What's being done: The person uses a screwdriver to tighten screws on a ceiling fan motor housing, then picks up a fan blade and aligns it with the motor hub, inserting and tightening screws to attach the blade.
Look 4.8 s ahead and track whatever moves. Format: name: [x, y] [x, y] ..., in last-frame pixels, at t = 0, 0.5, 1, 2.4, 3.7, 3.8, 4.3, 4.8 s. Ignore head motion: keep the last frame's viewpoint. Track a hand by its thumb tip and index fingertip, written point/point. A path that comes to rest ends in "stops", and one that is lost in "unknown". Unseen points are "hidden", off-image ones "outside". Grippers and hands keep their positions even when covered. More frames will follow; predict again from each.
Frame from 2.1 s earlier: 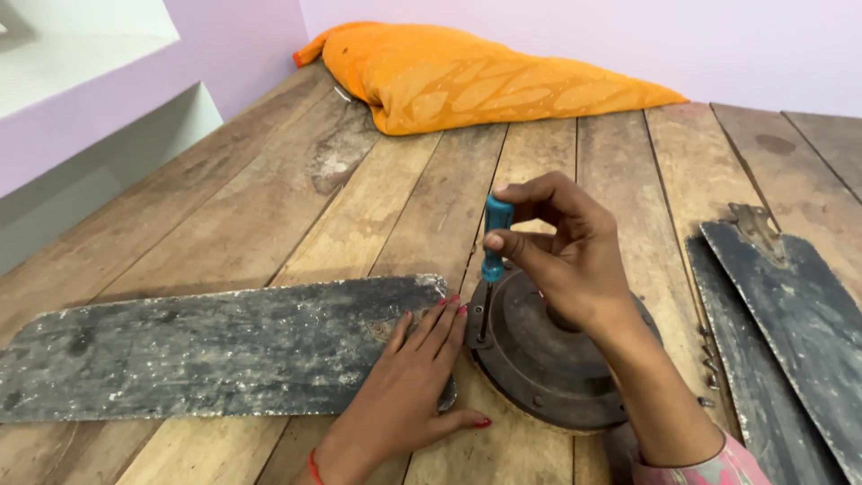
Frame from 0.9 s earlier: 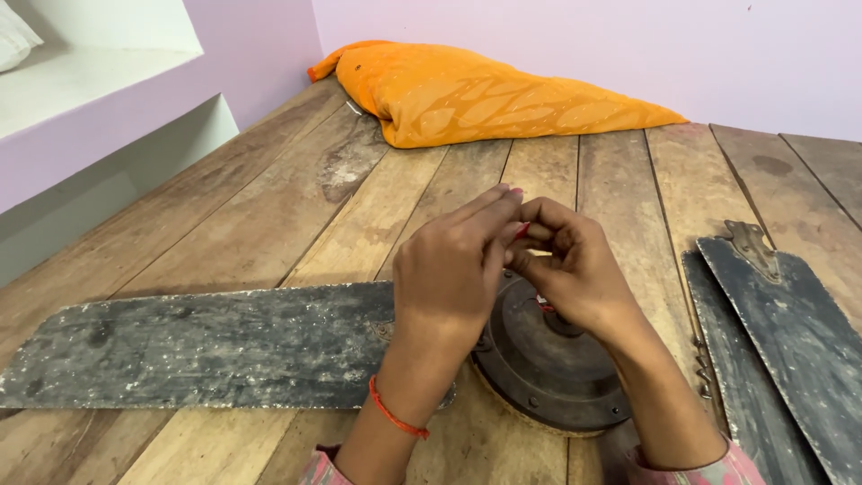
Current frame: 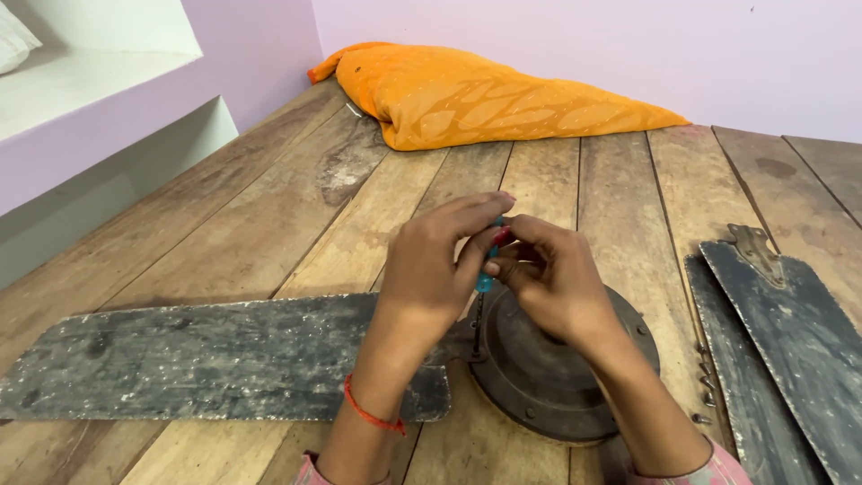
blue-handled screwdriver: [486, 280] [474, 275] [483, 273] [503, 275] [497, 259] [498, 259] [502, 270] [495, 280]
left hand: [491, 228]/[508, 197] [486, 229]/[474, 204] [483, 228]/[482, 194] [507, 238]/[520, 204] [513, 225]/[503, 203] [515, 227]/[504, 205] [495, 240]/[515, 186] [501, 230]/[513, 202]
right hand: [502, 265]/[489, 242] [476, 277]/[481, 239] [487, 275]/[480, 248] [498, 291]/[489, 263] [500, 279]/[505, 253] [502, 281]/[505, 257] [503, 288]/[493, 255] [499, 284]/[489, 236]

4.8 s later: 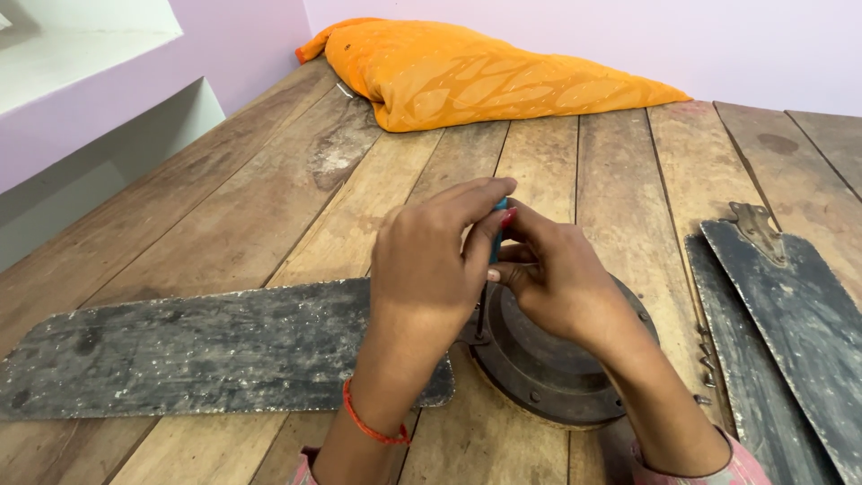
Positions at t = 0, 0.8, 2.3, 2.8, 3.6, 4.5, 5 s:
blue-handled screwdriver: [492, 264] hidden [490, 241] [502, 257] [492, 240] stops
left hand: [497, 211]/[509, 183] [506, 210]/[498, 190] [528, 223]/[491, 205] [504, 217]/[518, 174] [529, 229]/[480, 215] [518, 213]/[500, 172] [519, 219]/[501, 186]
right hand: [496, 268]/[485, 218] [499, 259]/[491, 240] [492, 251]/[508, 199] [508, 250]/[503, 203] [493, 254]/[508, 207] [506, 254]/[523, 179] [500, 256]/[522, 171]

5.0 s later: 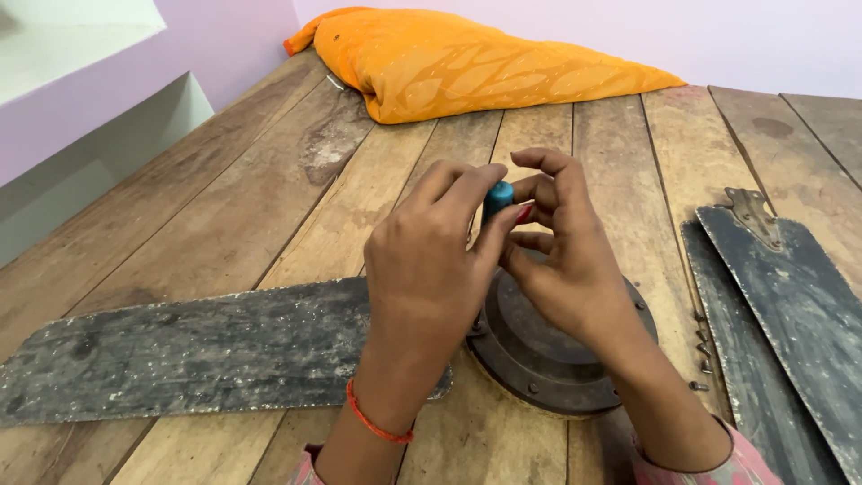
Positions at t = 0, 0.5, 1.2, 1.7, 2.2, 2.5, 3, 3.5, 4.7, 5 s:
blue-handled screwdriver: [492, 229] [487, 230] [492, 228] [492, 227] [478, 231] [464, 222] stops
left hand: [515, 210]/[496, 176] [509, 206]/[492, 171] [510, 210]/[491, 163] [508, 220]/[494, 165] [505, 220]/[481, 187] [508, 198]/[465, 167] [506, 190]/[473, 159] [504, 193]/[471, 160] stops
right hand: [496, 248]/[517, 160] [491, 244]/[521, 155] [491, 244]/[517, 155] [495, 243]/[515, 158] [494, 249]/[522, 161] [482, 270]/[483, 215] [478, 332]/[478, 300] [472, 323]/[474, 302] [475, 332]/[463, 316] [466, 328]/[468, 309]

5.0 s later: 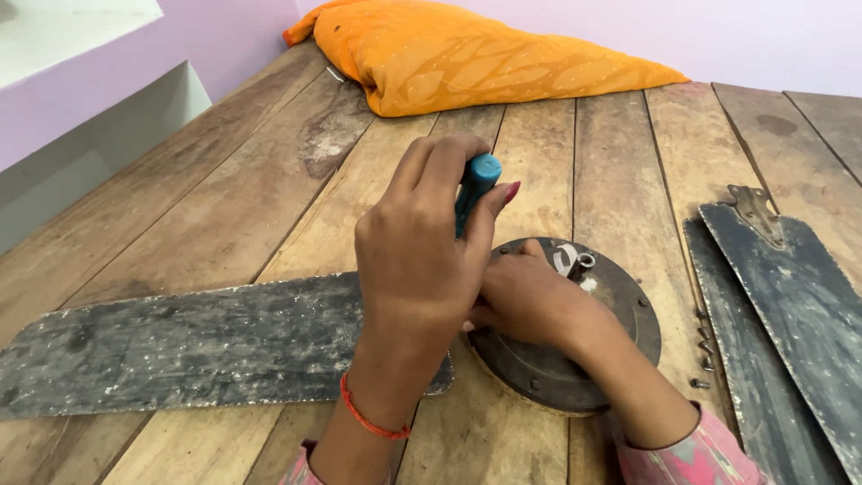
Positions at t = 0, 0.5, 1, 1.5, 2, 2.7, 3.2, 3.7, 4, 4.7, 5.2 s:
blue-handled screwdriver: [467, 207] [467, 209] [468, 209] [486, 197] [492, 191] [490, 188] [489, 187] [488, 203] [490, 212] [580, 290] [570, 282]
left hand: [507, 183]/[481, 152] [507, 188]/[480, 155] [511, 189]/[482, 156] [517, 189]/[488, 154] [520, 187]/[491, 150] [520, 187]/[490, 149] [522, 187]/[489, 150] [520, 198]/[493, 161] [526, 198]/[503, 167] [585, 266]/[586, 214] [576, 266]/[573, 208]
right hand: [468, 322]/[470, 303] [477, 327]/[462, 307] [478, 319]/[474, 313] [475, 313]/[465, 309] [477, 314]/[476, 313] [475, 300]/[474, 295] [481, 307]/[463, 294] [498, 293]/[491, 288] [527, 284]/[508, 260] [704, 318]/[687, 320] [690, 330]/[680, 333]

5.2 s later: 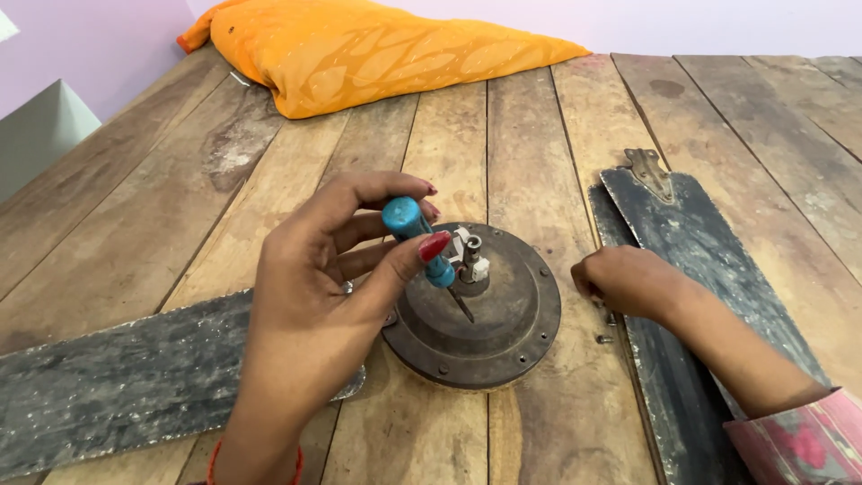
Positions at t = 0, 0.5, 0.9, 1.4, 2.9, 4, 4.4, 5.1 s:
blue-handled screwdriver: [434, 264] [379, 263] [71, 319] [52, 238] [425, 311] [640, 248] [501, 224] [399, 256]
speckled dark gray fan blade: [164, 377] [164, 377] [161, 382] [171, 383] [446, 153] [676, 174] [701, 163] [579, 334]
left hand: [436, 248]/[426, 191] [385, 222]/[375, 173] [82, 247]/[9, 192] [76, 236]/[29, 175] [418, 298]/[345, 217] [645, 162]/[675, 130] [728, 75]/[728, 71] [637, 259]/[558, 230]
right hand: [602, 287]/[594, 292] [552, 229]/[558, 223] [332, 308]/[327, 295] [206, 271]/[207, 237] [570, 163]/[557, 192] [797, 213]/[782, 231] [828, 184]/[831, 229] [717, 239]/[757, 248]

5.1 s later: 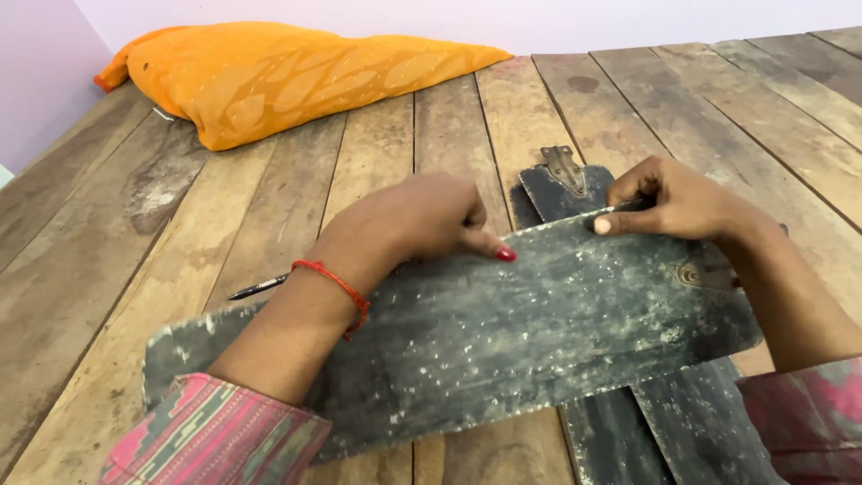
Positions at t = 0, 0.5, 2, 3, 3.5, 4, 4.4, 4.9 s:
blue-handled screwdriver: [276, 282] [379, 312] hidden hidden hidden [289, 308] [245, 384] [287, 383]
speckled dark gray fan blade: [478, 337] [488, 356] [627, 299] [631, 310] [633, 296] stops
left hand: [508, 261]/[438, 240] [508, 304]/[451, 300] [593, 255]/[563, 284] [602, 269]/[570, 288] [588, 257]/[554, 276] [309, 271]/[306, 295] [207, 290]/[218, 303] [272, 301]/[276, 315]
right hand: [599, 233]/[635, 238] [589, 236]/[626, 217] [667, 266]/[673, 249] [650, 284]/[672, 261] [548, 325]/[543, 262] [431, 347]/[426, 302] [446, 318]/[442, 300] [436, 287]/[446, 277]

